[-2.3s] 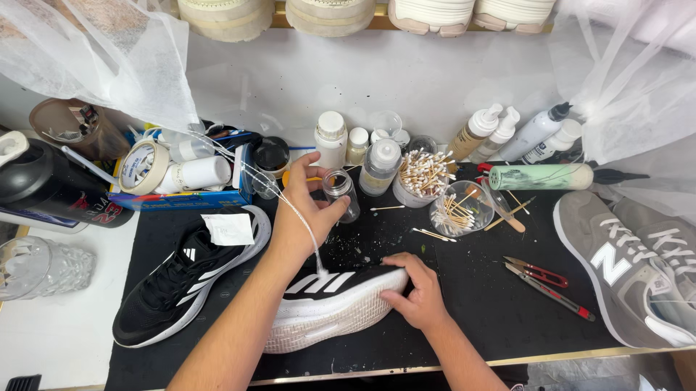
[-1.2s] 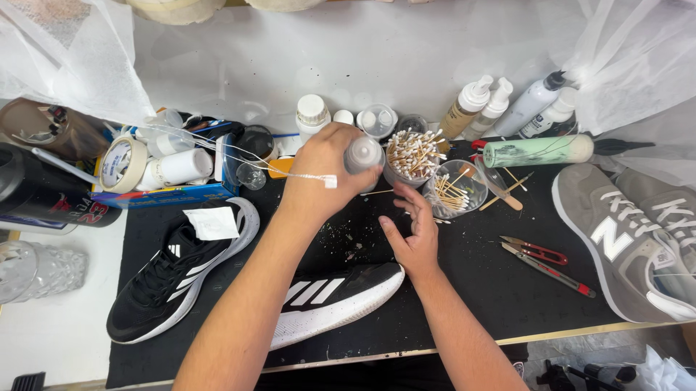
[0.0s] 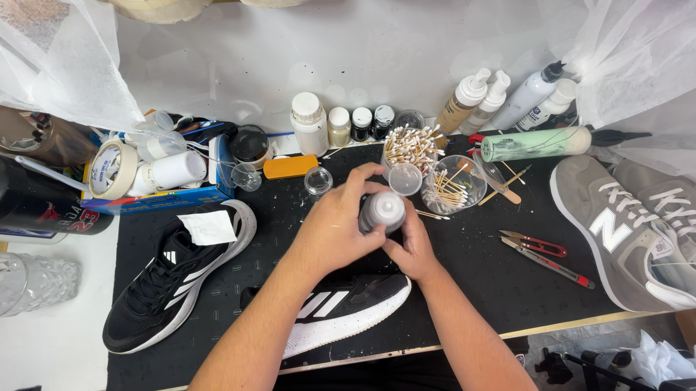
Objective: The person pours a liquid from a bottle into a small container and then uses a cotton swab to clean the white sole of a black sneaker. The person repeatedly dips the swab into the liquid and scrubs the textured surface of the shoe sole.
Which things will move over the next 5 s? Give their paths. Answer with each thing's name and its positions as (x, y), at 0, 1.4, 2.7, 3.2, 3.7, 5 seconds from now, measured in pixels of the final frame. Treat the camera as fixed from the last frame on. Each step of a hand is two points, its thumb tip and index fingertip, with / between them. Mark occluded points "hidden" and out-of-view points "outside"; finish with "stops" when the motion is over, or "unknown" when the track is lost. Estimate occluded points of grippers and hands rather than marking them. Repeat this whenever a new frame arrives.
clear plastic bottle: (380, 216) (356, 209) (356, 214) (369, 221) (376, 219) (387, 213)
flip-top pump cap with tube: (387, 207) (357, 199) (357, 207) (344, 193) (285, 217) hidden
left hand: (383, 229)/(380, 168) (356, 221)/(359, 163) (364, 229)/(361, 178) (354, 215)/(341, 158) (292, 230)/(272, 190) (328, 197)/(308, 166)
right hand: (377, 239)/(387, 192) (399, 217)/(404, 186) (363, 241)/(373, 196) (359, 250)/(377, 199) (365, 242)/(383, 194) (373, 230)/(395, 188)

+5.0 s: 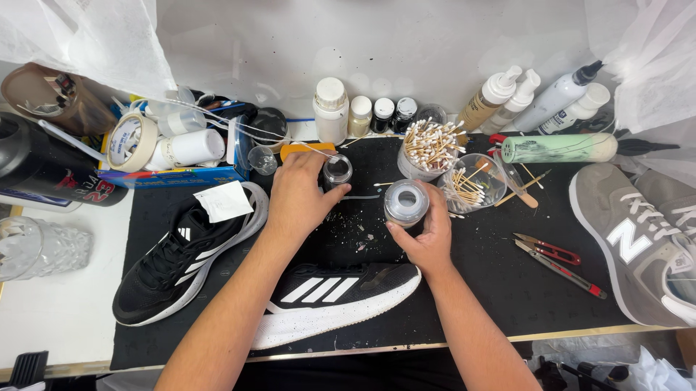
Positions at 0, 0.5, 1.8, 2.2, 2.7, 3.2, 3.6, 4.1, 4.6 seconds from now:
small clear glass jar: (337, 174) (370, 211) (364, 208) (362, 209) (360, 210) stops
left hand: (348, 187)/(331, 154) (371, 228)/(364, 189) (380, 228)/(374, 184) (378, 232)/(372, 187) (378, 233)/(372, 187) (378, 234)/(369, 193) (377, 235)/(369, 194) (378, 238)/(369, 196) (375, 239)/(368, 200)
right hand: (390, 224)/(417, 183) (404, 221)/(434, 181) (425, 223)/(422, 176) (427, 222)/(414, 175) (428, 220)/(411, 176) (423, 224)/(404, 178) stops

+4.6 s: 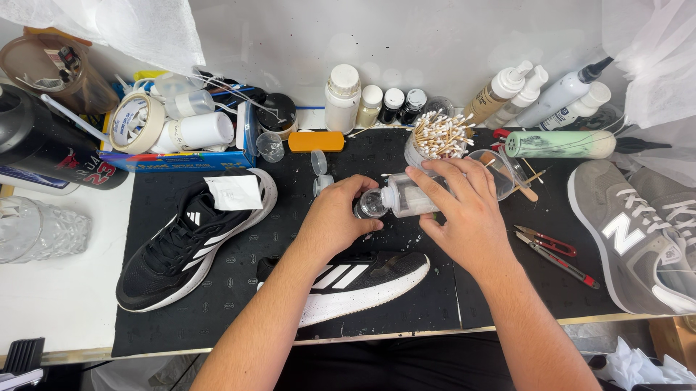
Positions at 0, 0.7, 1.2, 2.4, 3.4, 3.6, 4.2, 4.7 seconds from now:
right hand: (427, 217)/(411, 171) (427, 217)/(411, 170) (428, 216)/(410, 170) (430, 211)/(407, 170) (430, 211)/(405, 169) (430, 212)/(405, 170) (431, 211)/(406, 171) (420, 222)/(425, 174)

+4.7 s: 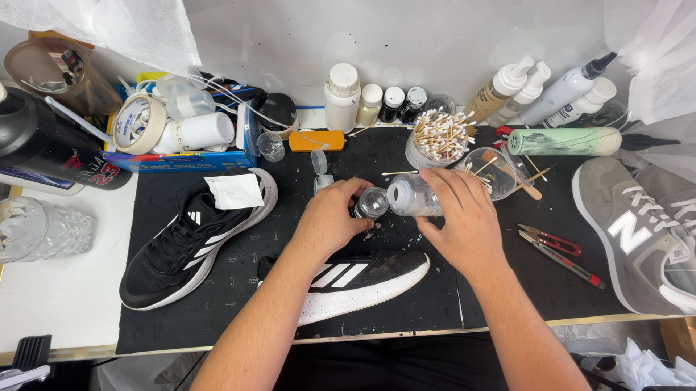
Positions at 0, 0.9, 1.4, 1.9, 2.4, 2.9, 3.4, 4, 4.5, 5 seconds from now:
clear plastic bottle: (416, 197) (422, 201) (427, 202) (428, 204) (442, 212) (445, 211) (441, 214) (456, 209) (468, 204) (464, 212)
flip-top pump cap with tube: (323, 181) (323, 183) (325, 177) (380, 182) (453, 189) (461, 192) (460, 189) (473, 191) (486, 193) (482, 199)
left hand: (372, 231)/(372, 191) (317, 196)/(330, 171) (329, 198)/(333, 150) (370, 207)/(398, 159) (445, 210)/(453, 174) (437, 213)/(472, 188) (485, 191)/(457, 161) (478, 217)/(482, 192) (503, 213)/(502, 139) (489, 225)/(504, 133)
right hand: (420, 220)/(425, 171) (403, 222)/(433, 182) (409, 220)/(443, 181) (410, 220)/(446, 182) (415, 220)/(461, 186) (420, 224)/(464, 182) (417, 224)/(452, 189) (437, 216)/(463, 191) (435, 217)/(468, 190) (434, 232)/(468, 194)

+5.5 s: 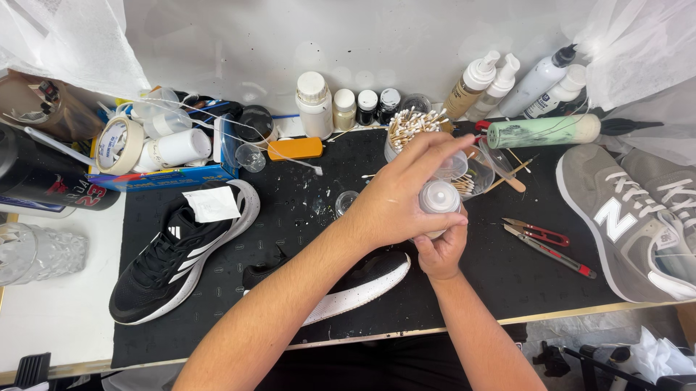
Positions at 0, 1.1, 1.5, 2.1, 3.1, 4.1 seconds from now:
clear plastic bottle: (436, 213) (430, 176) (287, 116) (377, 127) (322, 132) (346, 131)
flip-top pump cap with tube: (439, 197) (441, 154) (281, 81) (380, 107) (316, 107) (344, 103)
left hand: (463, 226)/(472, 137) (437, 204)/(461, 132) (307, 124)/(276, 41) (386, 150)/(390, 85) (337, 144)/(320, 78) (357, 140)/(349, 78)
right hand: (419, 239)/(440, 192) (405, 223)/(451, 184) (407, 218)/(437, 194) (409, 216)/(414, 205) (399, 221)/(402, 205) (395, 221)/(397, 206)

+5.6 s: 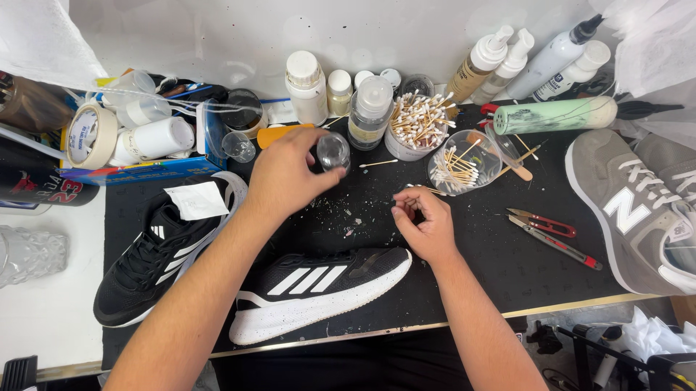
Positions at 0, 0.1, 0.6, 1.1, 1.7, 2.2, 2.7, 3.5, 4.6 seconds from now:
small clear glass jar: (332, 153) (331, 141) (332, 131) stops
left hand: (341, 177)/(326, 139) (341, 163)/(323, 124) (343, 152)/(322, 117) (337, 159)/(315, 116) (294, 334)/(268, 279) (302, 339)/(284, 264) (310, 187)/(312, 202) (293, 348)/(281, 262) (190, 266)/(131, 233)
right hand: (396, 209)/(398, 200) (396, 210)/(398, 200) (395, 210)/(396, 201) (395, 210)/(397, 203) (386, 198)/(386, 183) (419, 225)/(414, 214) (461, 191)/(464, 177) (295, 235)/(271, 194) (310, 240)/(280, 213)

